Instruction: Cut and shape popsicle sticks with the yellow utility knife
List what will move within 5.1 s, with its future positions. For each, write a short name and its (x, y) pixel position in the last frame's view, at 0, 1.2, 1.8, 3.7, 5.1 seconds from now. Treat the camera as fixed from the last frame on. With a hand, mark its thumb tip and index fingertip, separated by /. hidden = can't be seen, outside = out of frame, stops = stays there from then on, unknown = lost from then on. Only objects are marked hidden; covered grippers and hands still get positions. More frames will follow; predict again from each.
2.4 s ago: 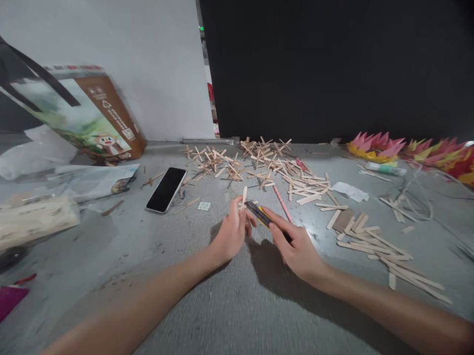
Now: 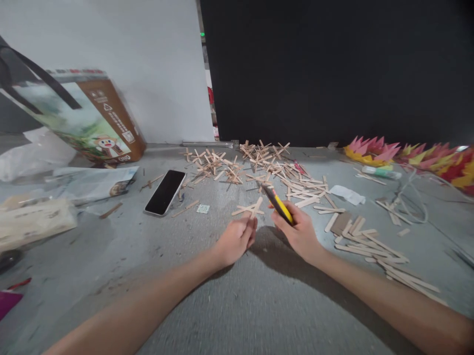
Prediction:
yellow and black utility knife: (279, 205) (272, 226) (274, 217) hidden (263, 222)
wooden popsicle stick: (256, 209) (236, 199) (245, 203) stops
left hand: (255, 217)/(251, 233) (241, 202)/(236, 214) (251, 209)/(251, 218) (244, 213)/(248, 216) (240, 217)/(243, 224)
right hand: (271, 214)/(271, 213) (261, 227)/(263, 231) (272, 225)/(269, 209) unknown

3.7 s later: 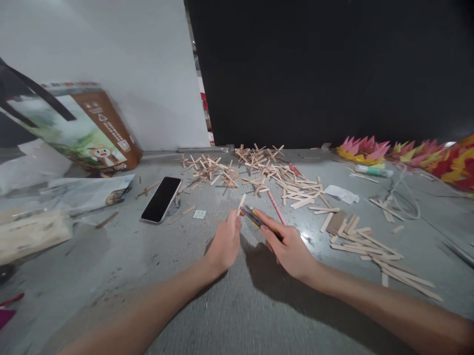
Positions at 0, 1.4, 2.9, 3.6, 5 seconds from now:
yellow and black utility knife: hidden (258, 225) (256, 223) (252, 232) (265, 218)
wooden popsicle stick: (241, 205) (241, 208) (237, 204) (231, 202) (236, 204)
left hand: (240, 217)/(244, 220) (236, 221)/(239, 228) (234, 216)/(236, 225) (232, 209)/(233, 214) (236, 212)/(236, 217)

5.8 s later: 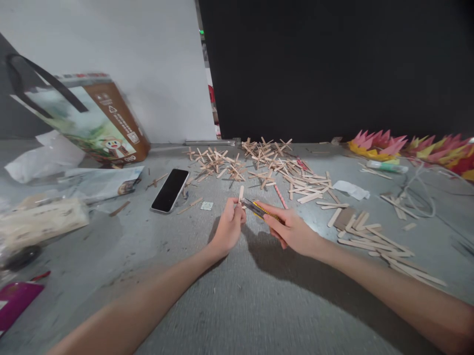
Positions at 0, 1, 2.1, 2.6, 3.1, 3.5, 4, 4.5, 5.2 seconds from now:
yellow and black utility knife: (264, 214) (273, 209) (264, 215) (263, 213) (265, 211) (266, 216) (270, 214) (266, 215) (264, 212)
wooden popsicle stick: (241, 197) (241, 195) (261, 210) (260, 213) (259, 210) (253, 203) (262, 210) (253, 213) (234, 200)
left hand: (242, 203)/(242, 208) (245, 206)/(243, 208) (259, 223)/(259, 223) (259, 222)/(260, 223) (258, 218)/(257, 219) (256, 210)/(252, 215) (259, 219)/(260, 222) (257, 209)/(252, 218) (240, 197)/(231, 208)
right hand: (265, 216)/(254, 203) (269, 212)/(263, 198) (266, 222)/(259, 219) (265, 218)/(260, 218) (263, 222)/(259, 224) (265, 219)/(260, 218) (266, 215)/(265, 212) (264, 217)/(262, 225) (268, 219)/(266, 212)

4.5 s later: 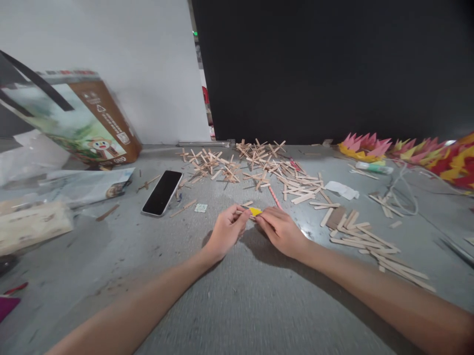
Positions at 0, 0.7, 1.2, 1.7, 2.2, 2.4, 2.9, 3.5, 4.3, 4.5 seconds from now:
yellow and black utility knife: (261, 216) (259, 214) (270, 203) (260, 214) (258, 216) (257, 218) (257, 224) (254, 228) (263, 205) (262, 211)
wooden popsicle stick: (247, 215) (228, 202) (213, 195) (232, 197) (237, 199) (239, 199) (240, 200) (236, 200) (239, 196) (247, 198)
left hand: (251, 211)/(247, 219) (234, 199)/(225, 210) (221, 195)/(222, 196) (239, 204)/(233, 189) (243, 208)/(239, 192) (243, 211)/(241, 196) (242, 218)/(239, 199) (241, 219)/(238, 197) (244, 205)/(239, 208) (250, 209)/(246, 215)
right hand: (259, 219)/(257, 227) (262, 220)/(260, 214) (272, 213)/(267, 202) (267, 224)/(255, 207) (266, 226)/(253, 209) (264, 230)/(252, 212) (261, 232)/(250, 218) (255, 231)/(247, 220) (267, 213)/(260, 204) (266, 211)/(261, 201)

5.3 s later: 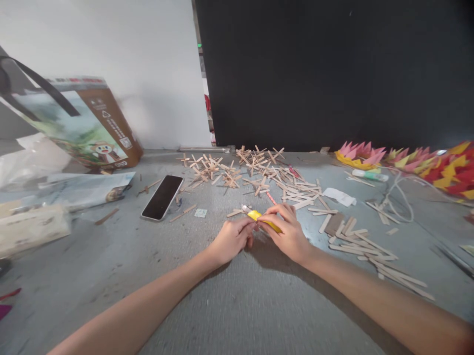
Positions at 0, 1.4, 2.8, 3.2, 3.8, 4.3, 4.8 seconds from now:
yellow and black utility knife: (263, 221) (264, 214) (266, 216) (266, 217) (266, 217) (266, 215) (268, 209)
wooden popsicle stick: (253, 222) (257, 223) (261, 220) (263, 219) (249, 218) (243, 216) (239, 207)
left hand: (255, 224)/(253, 241) (255, 225)/(256, 236) (256, 227)/(254, 238) (256, 227)/(254, 239) (247, 210)/(245, 217) (252, 218)/(252, 227) (248, 217)/(243, 202)
right hand: (262, 223)/(258, 222) (263, 223)/(260, 226) (262, 219)/(264, 228) (270, 212)/(272, 222) (261, 225)/(262, 232) (262, 230)/(259, 221) (275, 218)/(264, 203)

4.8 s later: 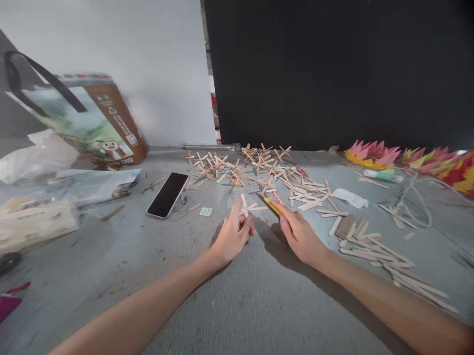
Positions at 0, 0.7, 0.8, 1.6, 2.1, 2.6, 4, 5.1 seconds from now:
yellow and black utility knife: (276, 209) (272, 221) (273, 220) (271, 228) (269, 225) (271, 223) (270, 226) (266, 217)
wooden popsicle stick: (245, 206) (244, 206) (244, 206) (245, 207) (243, 206) (242, 205) (241, 206) (257, 220)
left hand: (255, 217)/(249, 201) (250, 217)/(247, 201) (250, 216)/(248, 201) (251, 213)/(249, 202) (250, 212)/(247, 201) (250, 211)/(246, 203) (250, 210)/(246, 200) (261, 222)/(260, 233)
right hand: (282, 218)/(271, 203) (277, 227)/(264, 214) (277, 226)/(264, 213) (274, 231)/(263, 219) (273, 228)/(263, 219) (278, 227)/(266, 215) (274, 223)/(262, 217) (268, 224)/(259, 221)

